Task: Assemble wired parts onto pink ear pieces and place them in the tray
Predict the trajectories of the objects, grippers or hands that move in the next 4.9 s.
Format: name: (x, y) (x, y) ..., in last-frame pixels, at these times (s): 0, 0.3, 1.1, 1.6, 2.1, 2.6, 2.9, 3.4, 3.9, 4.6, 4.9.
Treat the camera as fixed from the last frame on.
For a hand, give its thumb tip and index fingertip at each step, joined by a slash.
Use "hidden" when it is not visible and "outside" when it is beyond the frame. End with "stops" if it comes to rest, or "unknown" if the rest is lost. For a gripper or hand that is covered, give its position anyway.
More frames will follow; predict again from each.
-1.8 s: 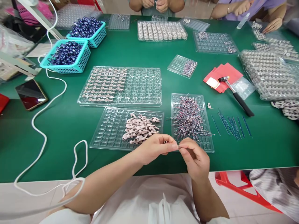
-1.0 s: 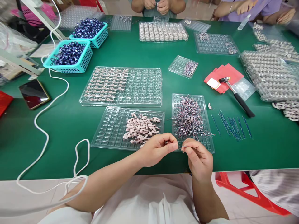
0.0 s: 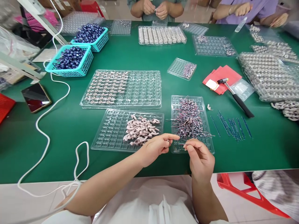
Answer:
pink ear piece: hidden (171, 140) (174, 142) (175, 142) (175, 142) (176, 142) (176, 144) (178, 145) (178, 146) (179, 146) (176, 143)
left hand: (171, 144)/(180, 140) (176, 141)/(181, 137) (177, 143)/(181, 135) (176, 144)/(182, 136) (175, 144)/(179, 133) (174, 143)/(177, 142) (175, 144)/(178, 144) (176, 145)/(178, 145) (177, 146)/(179, 147) (177, 146)/(180, 147) (175, 143)/(176, 143)
right hand: (189, 146)/(187, 146) (189, 146)/(187, 146) (188, 146)/(185, 146) (184, 147)/(182, 144) (182, 147)/(181, 146) (180, 146)/(178, 145) (179, 147)/(178, 145) (181, 149)/(181, 146) (181, 149)/(180, 147) (181, 149)/(179, 147) (181, 149)/(181, 142)

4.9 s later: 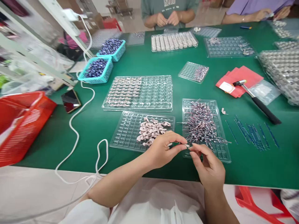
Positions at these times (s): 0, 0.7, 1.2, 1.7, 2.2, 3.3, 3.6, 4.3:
thin wired part: hidden hidden hidden hidden (192, 151) (185, 150) (185, 152) (189, 153)
left hand: (185, 146)/(187, 146) (136, 98)/(136, 96) (136, 95)/(133, 97) (165, 124)/(166, 120) (188, 146)/(187, 149) (183, 148)/(182, 154) (184, 149)/(182, 157) (188, 150)/(184, 157)
right hand: (192, 153)/(192, 146) (198, 154)/(196, 150) (210, 150)/(208, 147) (201, 145)/(199, 146) (197, 155)/(196, 156) (188, 154)/(185, 152) (189, 155)/(187, 154) (194, 155)/(191, 155)

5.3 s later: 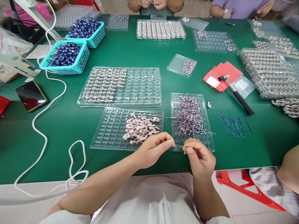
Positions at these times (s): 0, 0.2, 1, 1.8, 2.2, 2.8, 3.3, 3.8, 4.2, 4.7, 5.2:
pink ear piece: hidden (164, 138) (168, 138) (174, 140) (174, 140) (175, 141) (176, 142) (176, 143) (176, 143) (177, 145) (178, 147)
left hand: (173, 142)/(174, 148) (170, 144)/(178, 137) (173, 137)/(176, 135) (175, 137)/(176, 138) (175, 138)/(176, 139) (176, 141)/(177, 140) (174, 141)/(176, 140) (174, 141)/(177, 143) (174, 141)/(178, 144) (176, 145)/(180, 146) (176, 147)/(181, 146)
right hand: (188, 148)/(186, 149) (188, 147)/(187, 148) (186, 149)/(185, 147) (188, 146)/(187, 145) (186, 145)/(185, 144) (183, 147)/(181, 144) (180, 146)/(178, 144) (178, 147)/(176, 141) (180, 148)/(179, 145) (180, 149)/(178, 146) (180, 150)/(179, 148)

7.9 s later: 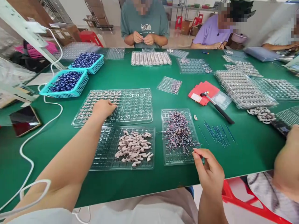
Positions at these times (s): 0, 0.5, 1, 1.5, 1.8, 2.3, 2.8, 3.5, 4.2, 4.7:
thin wired part: hidden hidden (185, 149) (168, 159) (165, 158) (164, 158) (164, 160) (166, 160) (167, 159) (169, 156)
left hand: (119, 104)/(113, 109) (126, 111)/(124, 113) (154, 157)/(157, 160) (166, 162)/(168, 158) (163, 158)/(165, 160) (163, 157)/(162, 161) (163, 157)/(160, 162) (164, 158)/(160, 163) (160, 156)/(163, 157) (162, 151)/(166, 149)
right hand: (194, 156)/(192, 151) (184, 151)/(185, 151) (185, 151)/(184, 152) (171, 160)/(170, 162) (168, 160)/(166, 159) (167, 161)/(163, 159) (168, 162)/(165, 161) (172, 161)/(170, 162) (174, 160)/(171, 160) (175, 159)/(174, 158)

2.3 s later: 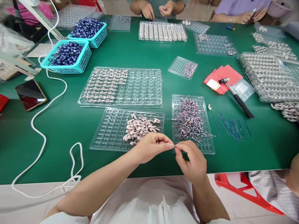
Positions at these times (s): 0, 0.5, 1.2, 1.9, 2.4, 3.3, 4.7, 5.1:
thin wired part: (175, 147) (175, 149) (178, 149) (178, 148) (180, 145) (180, 142) (180, 144) (178, 144)
left hand: (174, 145)/(172, 149) (176, 146)/(171, 151) (177, 147)/(171, 151) (172, 144)/(174, 146) (174, 140)/(177, 138) (175, 142)/(178, 136) (175, 143)/(180, 138) (174, 144)/(181, 140)
right hand: (178, 149)/(175, 148) (179, 151)/(176, 150) (184, 151)/(182, 151) (185, 149)/(183, 149) (187, 148)/(186, 148) (185, 147)/(185, 145) (183, 146)/(181, 146) (180, 146)/(178, 146)

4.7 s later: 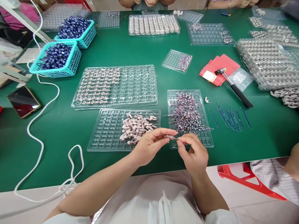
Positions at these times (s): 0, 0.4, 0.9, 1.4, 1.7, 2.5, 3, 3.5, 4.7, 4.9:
pink ear piece: (170, 137) (170, 138) (170, 138) (171, 140) (171, 140) (171, 141) (171, 142) (172, 142) (175, 144) (176, 145)
left hand: (171, 139)/(176, 134) (170, 140)/(178, 136) (170, 140)/(177, 134) (171, 141)/(177, 135) (169, 142)/(178, 136) (170, 143)/(179, 136) (170, 144)/(180, 137) (170, 146)/(179, 135) (172, 145)/(178, 145) (172, 145)/(178, 146)
right hand: (180, 142)/(177, 141) (177, 142)/(174, 142) (177, 143)/(176, 140) (178, 145)/(177, 143) (176, 145)/(175, 143) (177, 145)/(175, 142) (177, 146)/(175, 143) (178, 147)/(176, 144) stops

